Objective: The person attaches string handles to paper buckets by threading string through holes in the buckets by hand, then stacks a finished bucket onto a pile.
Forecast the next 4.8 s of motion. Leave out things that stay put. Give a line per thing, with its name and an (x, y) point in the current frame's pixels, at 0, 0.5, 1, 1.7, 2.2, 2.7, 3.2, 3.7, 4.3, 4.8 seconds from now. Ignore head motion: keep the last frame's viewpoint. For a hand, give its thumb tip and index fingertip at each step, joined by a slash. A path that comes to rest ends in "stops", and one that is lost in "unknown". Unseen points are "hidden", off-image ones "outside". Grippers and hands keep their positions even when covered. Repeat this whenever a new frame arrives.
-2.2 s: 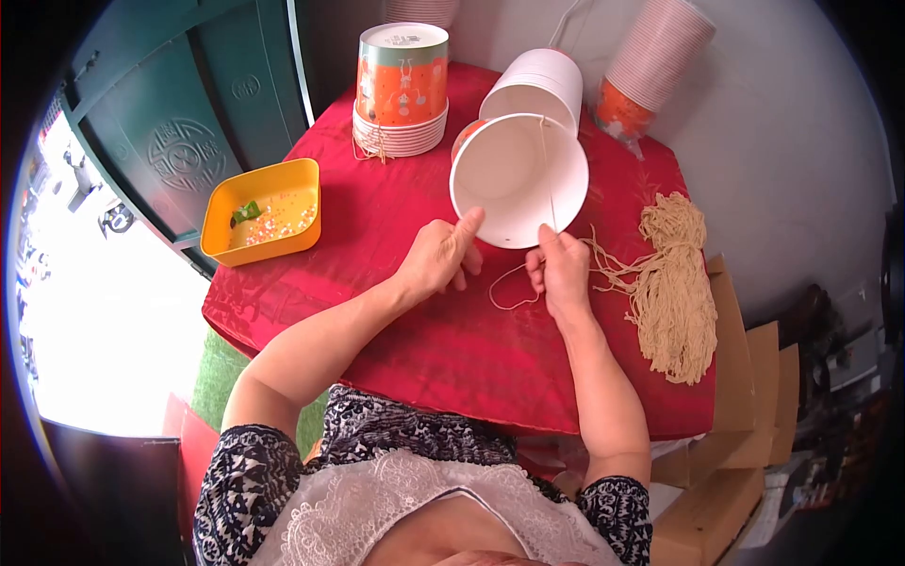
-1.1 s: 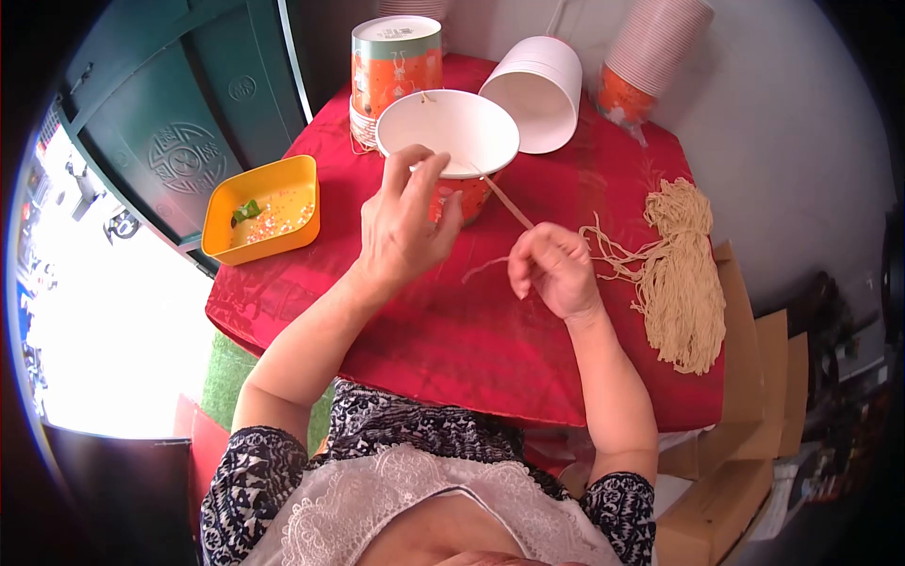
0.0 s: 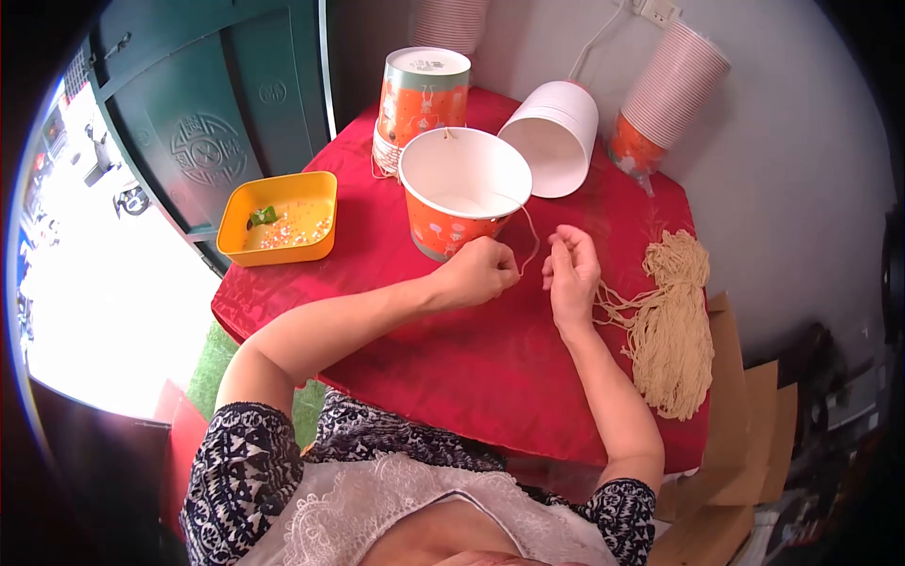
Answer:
orange printed paper bucket: (461, 191) (461, 191) (461, 191) (469, 197) (471, 205) (473, 206) (486, 205) (496, 195) (458, 216) (453, 217)
length of beige string: (526, 209) (523, 208) (523, 211) (542, 193) (540, 192) (541, 186) (554, 191) (543, 196) (466, 239) (460, 246)
left hand: (517, 274)/(507, 283) (521, 265)/(516, 267) (515, 248)/(512, 250) (457, 221)/(456, 218) (463, 232)/(460, 232) (466, 240)/(458, 241) (477, 256)/(472, 252) (485, 280)/(481, 278) (475, 268)/(484, 254) (481, 269)/(475, 270)
right hand: (558, 241)/(556, 231) (527, 254)/(521, 252) (528, 257)/(528, 256) (619, 218)/(618, 223) (527, 265)/(536, 274) (523, 264)/(531, 274) (522, 260)/(524, 265) (526, 252)/(523, 272) (497, 273)/(499, 289) (494, 284)/(495, 297)

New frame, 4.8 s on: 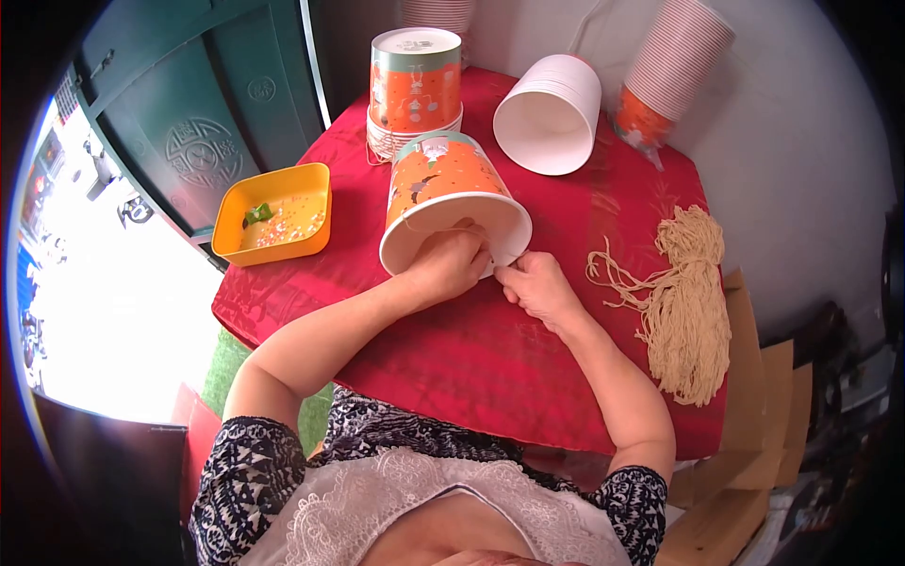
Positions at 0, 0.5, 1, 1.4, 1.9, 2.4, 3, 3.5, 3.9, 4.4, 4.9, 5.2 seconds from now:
orange printed paper bucket: (451, 201) (450, 202) (463, 204) (478, 211) (476, 204) (473, 204) (473, 205) (475, 203) (478, 198) (468, 197) stops
length of beige string: (460, 231) (478, 260) (458, 260) (447, 247) (473, 254) (468, 257) (443, 288) (450, 285) (461, 278) (467, 277) (455, 273) (456, 274)
left hand: (483, 254)/(478, 255) (484, 263)/(475, 261) (490, 276)/(481, 277) (499, 281)/(486, 285) (495, 274)/(488, 275) (496, 288)/(494, 280) (489, 274)/(485, 273) (492, 270)/(487, 273) (496, 267)/(492, 265) stops
right hand: (498, 269)/(499, 283) (482, 327)/(489, 330) (493, 321)/(490, 317) (489, 316)/(487, 316) (503, 324)/(497, 326) (524, 269)/(532, 271) (512, 264)/(514, 260) (505, 272)/(504, 263) (509, 265)/(510, 264) (506, 273)/(509, 273) (503, 264)/(507, 263) (505, 258)/(507, 251)

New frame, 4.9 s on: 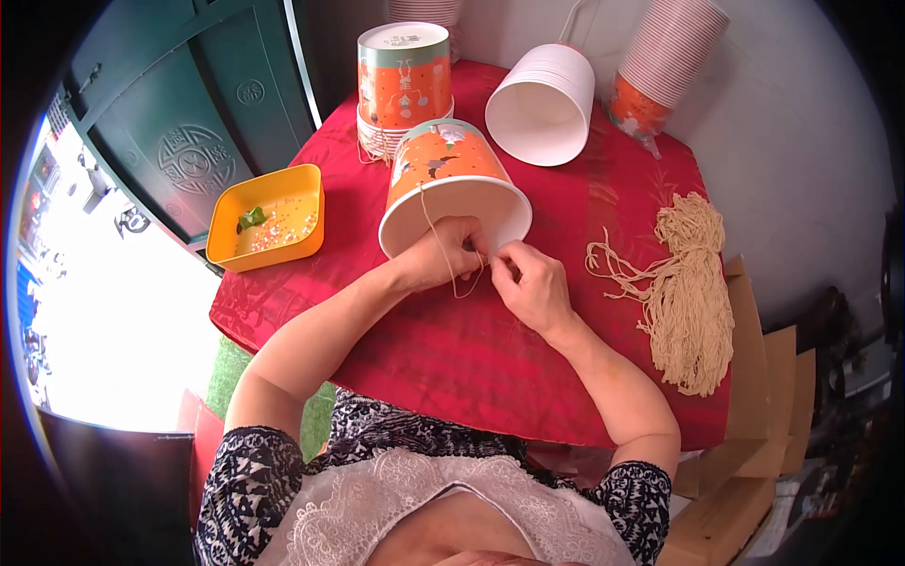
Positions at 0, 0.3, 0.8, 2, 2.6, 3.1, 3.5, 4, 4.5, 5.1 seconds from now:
length of beige string: (451, 270) (452, 271) (465, 266) (440, 274) (441, 270) (448, 268) (450, 268) (455, 267) (477, 258) (480, 253)
left hand: (486, 261)/(481, 257) (487, 261)/(485, 254) (480, 258)/(486, 247) (481, 258)/(476, 252) (470, 252)/(466, 249) (454, 255)/(453, 253) (480, 258)/(475, 259) (477, 259)/(473, 258) (476, 268)/(476, 264) (481, 265)/(479, 261)
right hand: (499, 259)/(503, 258) (502, 253)/(503, 246) (506, 252)/(502, 238) (496, 261)/(500, 255) (494, 278)/(498, 281) (499, 274)/(496, 272) (500, 272)/(495, 270) (497, 268)/(496, 265) (498, 265)/(500, 261) (499, 265)/(500, 255)

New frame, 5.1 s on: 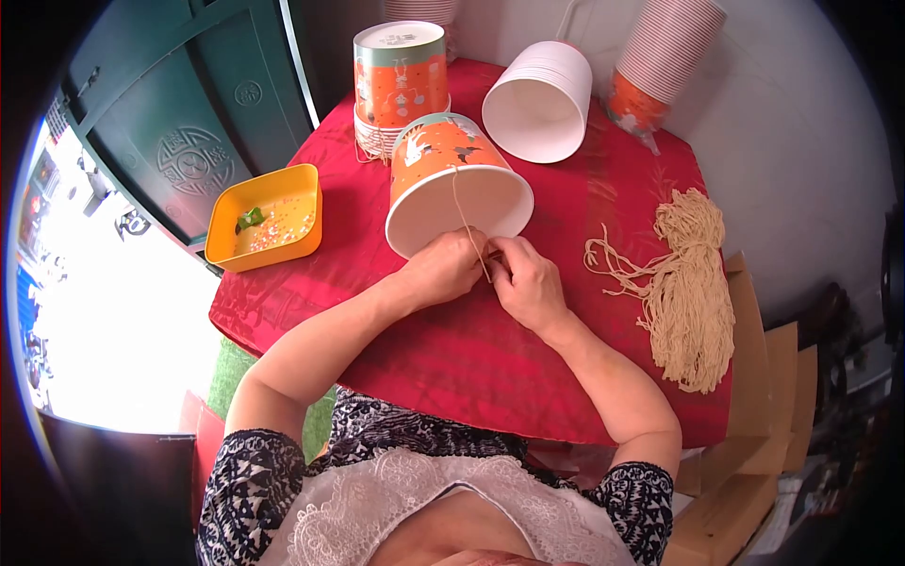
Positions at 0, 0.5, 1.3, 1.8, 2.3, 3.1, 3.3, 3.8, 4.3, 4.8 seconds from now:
left hand: (479, 263)/(478, 258) (480, 265)/(477, 261) (472, 261)/(472, 257) (483, 251)/(483, 248) (499, 245)/(495, 248) (494, 237)/(493, 251) (488, 236)/(492, 240) (482, 250)/(482, 246) (484, 254)/(482, 255) (482, 252)/(482, 253)
right hand: (497, 262)/(498, 252) (499, 263)/(510, 263) (505, 265)/(513, 270) (531, 226)/(522, 241) (509, 252)/(512, 247) (503, 245)/(505, 249) (504, 246)/(506, 248) (500, 247)/(502, 250) stops

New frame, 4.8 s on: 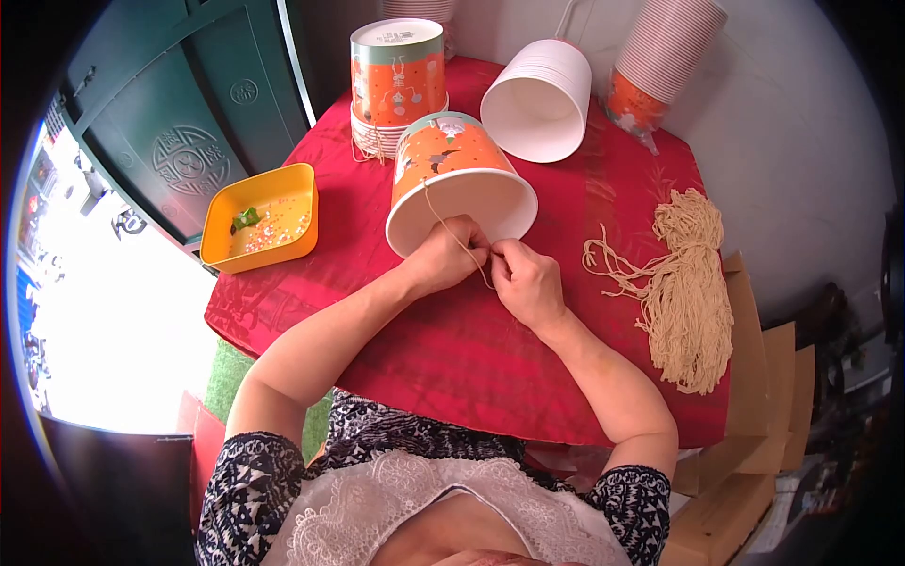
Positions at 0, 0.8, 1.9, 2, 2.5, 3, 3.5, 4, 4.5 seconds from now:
orange printed paper bucket: (458, 184) (458, 184) (451, 183) (450, 182) (453, 180) (461, 181) (464, 164) (434, 165) (433, 150)
length of beige string: (475, 259) (472, 262) (472, 259) (471, 258) (470, 248) (463, 245) (488, 263) (465, 286) (436, 301)
left hand: (481, 254)/(481, 255) (480, 255)/(481, 254) (473, 248)/(468, 254) (473, 248)/(468, 253) (472, 242)/(466, 245) (471, 251)/(470, 246) (357, 205)/(374, 203) (348, 158)/(395, 158) (382, 160)/(420, 147)
right hand: (496, 254)/(500, 253) (498, 259)/(497, 256) (500, 257)/(502, 256) (500, 260)/(500, 259) (504, 262)/(499, 258) (509, 235)/(515, 255) (524, 215)/(518, 233) (546, 213)/(554, 190) (428, 247)/(413, 221)

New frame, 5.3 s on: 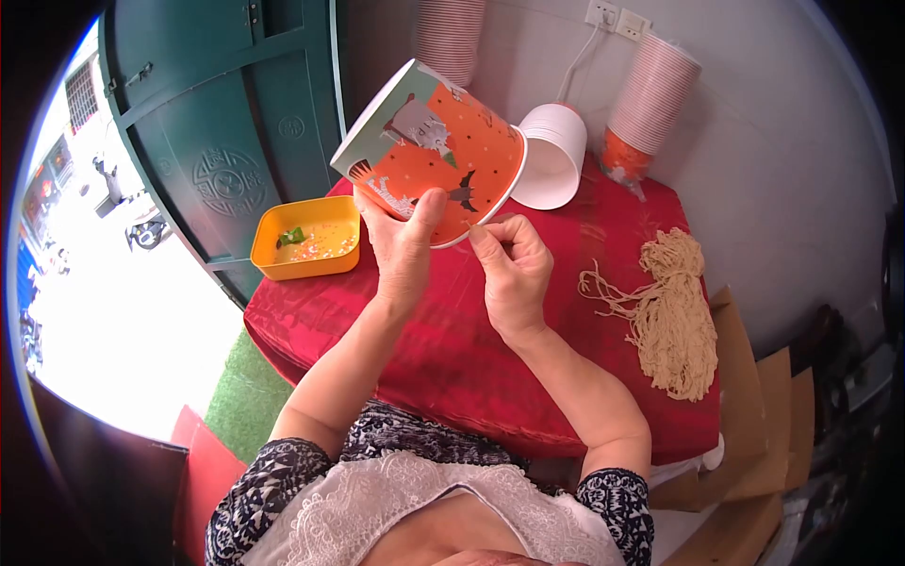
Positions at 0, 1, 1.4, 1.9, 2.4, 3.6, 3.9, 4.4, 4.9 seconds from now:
orange printed paper bucket: (434, 153) (378, 72) (411, 73) (429, 92) (430, 111) (431, 120) stops
length of beige string: (474, 226) (386, 134) (410, 107) (407, 155) (409, 168) (409, 177) stops
left hand: (438, 187)/(383, 165) (375, 85)/(341, 74) (403, 84)/(383, 67) (419, 107)/(407, 78) (420, 131)/(405, 92) (419, 144)/(405, 103) stops
right hand: (474, 229)/(482, 243) (511, 300)/(505, 312) stops

